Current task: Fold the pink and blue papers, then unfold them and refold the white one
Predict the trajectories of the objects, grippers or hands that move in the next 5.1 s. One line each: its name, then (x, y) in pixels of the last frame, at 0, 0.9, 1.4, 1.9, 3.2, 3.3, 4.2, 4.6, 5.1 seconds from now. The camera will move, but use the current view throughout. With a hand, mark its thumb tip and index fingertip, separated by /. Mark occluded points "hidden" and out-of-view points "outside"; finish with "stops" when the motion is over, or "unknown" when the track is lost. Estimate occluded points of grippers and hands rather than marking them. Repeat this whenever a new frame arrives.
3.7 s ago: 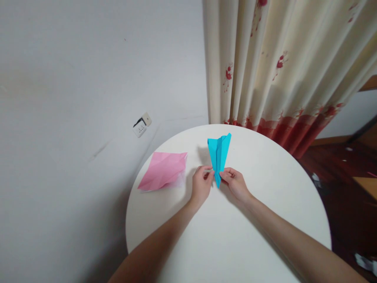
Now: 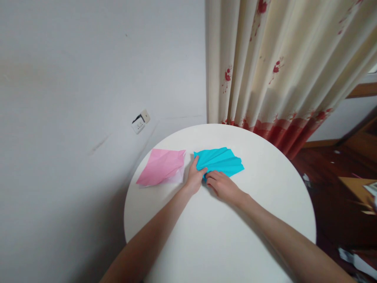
blue paper: (219, 162) (232, 188) (219, 182) (222, 179) (220, 175) (220, 175) (221, 178) (219, 173) (219, 172)
left hand: (208, 169)/(201, 155) (214, 177)/(213, 166) (195, 157)/(196, 164) (197, 160)/(201, 162) (207, 167)/(204, 154) (207, 166)/(204, 154) (203, 160)/(202, 152) (201, 158)/(200, 152) (199, 157)/(193, 146)
right hand: (208, 184)/(206, 186) (232, 160)/(236, 165) (234, 156)/(236, 163) (239, 155)/(238, 155) (234, 161)/(232, 153) (234, 161)/(232, 153) (236, 159)/(234, 150) (239, 159)/(236, 151) (240, 153)/(243, 139)

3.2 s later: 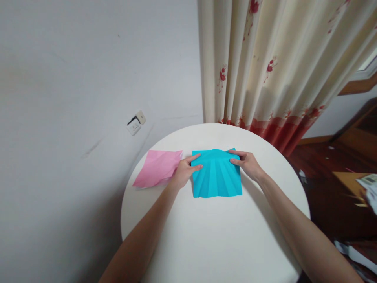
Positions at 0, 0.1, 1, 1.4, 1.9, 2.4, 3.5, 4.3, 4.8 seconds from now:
blue paper: (217, 174) (217, 174) (217, 177) (215, 172) (215, 171) (217, 191) (220, 196) (224, 195) (219, 199)
left hand: (204, 166)/(200, 153) (203, 166)/(200, 153) (199, 159)/(198, 152) (197, 157)/(196, 151) (195, 156)/(189, 146) (209, 171)/(210, 162) (213, 181)/(213, 167) (223, 188)/(219, 172) (215, 185)/(218, 171)
right hand: (230, 160)/(228, 151) (230, 160)/(228, 152) (231, 157)/(230, 149) (234, 157)/(231, 149) (235, 151)/(238, 138) (226, 163)/(225, 154) (217, 179)/(218, 166) (224, 179)/(225, 165) (215, 179)/(215, 168)

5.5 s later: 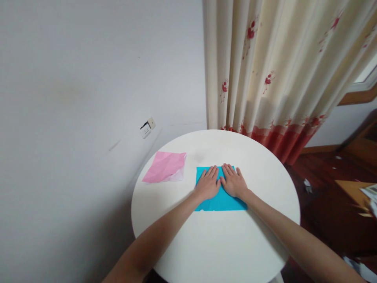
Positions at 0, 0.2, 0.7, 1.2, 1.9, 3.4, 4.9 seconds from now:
blue paper: (221, 193) (220, 189) (221, 190) (218, 189) (218, 190) (165, 168) (159, 165)
left hand: (221, 180)/(220, 169) (216, 180)/(212, 167) (210, 180)/(212, 168) (207, 176)/(203, 167) (203, 177)/(198, 166) (156, 164)/(157, 158) (166, 176)/(171, 170)
right hand: (222, 177)/(223, 166) (229, 175)/(231, 164) (209, 174)/(208, 164) (225, 175)/(226, 164) (224, 176)/(226, 165) (228, 170)/(229, 164) (183, 163)/(175, 173)

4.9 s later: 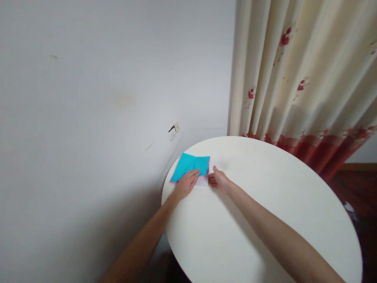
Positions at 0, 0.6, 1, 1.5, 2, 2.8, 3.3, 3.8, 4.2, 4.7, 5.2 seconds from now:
blue paper: (191, 167) (194, 170) (192, 171) (195, 170) (198, 172) (201, 177) (220, 149) stops
pink paper: (209, 167) (213, 176) (213, 173) (214, 172) (216, 185) (175, 180) (171, 173) stops
white paper: (202, 181) (226, 170) (217, 142) (218, 148) (220, 149) (194, 158) (196, 168) (188, 164) stops
left hand: (198, 178)/(202, 173) (201, 187)/(205, 180) (201, 180)/(200, 170) (199, 185)/(206, 179) (211, 189)/(216, 181) (204, 190)/(210, 188) (205, 184)/(209, 178) (212, 172)/(208, 162) (242, 175)/(238, 167) (240, 175)/(237, 166) (214, 167)/(206, 158)
right hand: (215, 167)/(207, 176) (231, 145)/(226, 153) (240, 110)/(228, 121) (242, 121)/(231, 130) (244, 125)/(234, 133) (222, 153)/(214, 151) (215, 177)/(212, 176) (248, 172)/(244, 172) (252, 172)/(249, 164) (248, 174)/(246, 166) (249, 175)/(247, 167)

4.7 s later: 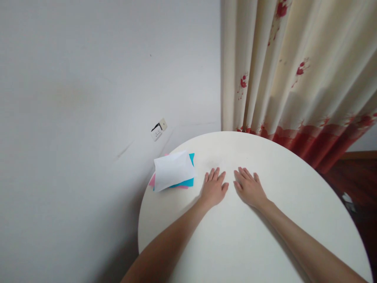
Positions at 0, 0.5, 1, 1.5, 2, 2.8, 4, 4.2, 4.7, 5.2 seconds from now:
white paper: (173, 170) (172, 170) (171, 170) (170, 169) (208, 172) (217, 178) (234, 182) (235, 183) (234, 179) (234, 178)
left hand: (227, 184)/(225, 172) (198, 174)/(190, 164) (196, 174)/(193, 173) (190, 170)/(191, 171) (229, 183)/(231, 185) (242, 193)/(246, 192) (218, 177)/(214, 166) (217, 176)/(215, 166) (219, 173)/(207, 159) (218, 172)/(215, 169)
right hand: (236, 182)/(235, 172) (238, 183)/(236, 173) (239, 184)/(237, 174) (239, 183)/(237, 173) (252, 174)/(247, 174) (255, 175)/(250, 175) (255, 177)/(252, 169) (254, 174)/(253, 167) (252, 171)/(255, 161) (249, 173)/(249, 171)

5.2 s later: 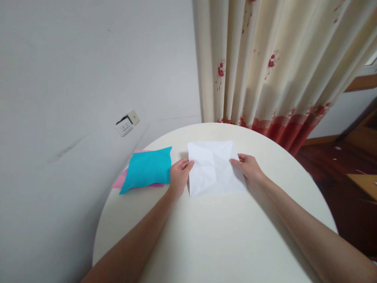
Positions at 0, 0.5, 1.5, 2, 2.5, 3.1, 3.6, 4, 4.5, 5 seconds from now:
white paper: (214, 167) (217, 160) (213, 165) (213, 177) (210, 176) (211, 176) (214, 180) (213, 190) (212, 185) (211, 181)
left hand: (195, 162)/(193, 160) (197, 163)/(197, 164) (204, 180)/(207, 167) (205, 182)/(206, 167) (205, 180)/(206, 172) (207, 179)/(205, 166) (203, 179)/(204, 165) (205, 190)/(209, 171) (203, 177)/(204, 178) (199, 168)/(200, 170)
right hand: (230, 160)/(229, 158) (235, 154)/(234, 156) (221, 177)/(219, 162) (225, 171)/(221, 161) (211, 185)/(218, 165) (215, 180)/(220, 162) (222, 185)/(221, 164) (223, 194)/(216, 169) (222, 183)/(217, 176) (224, 170)/(222, 171)

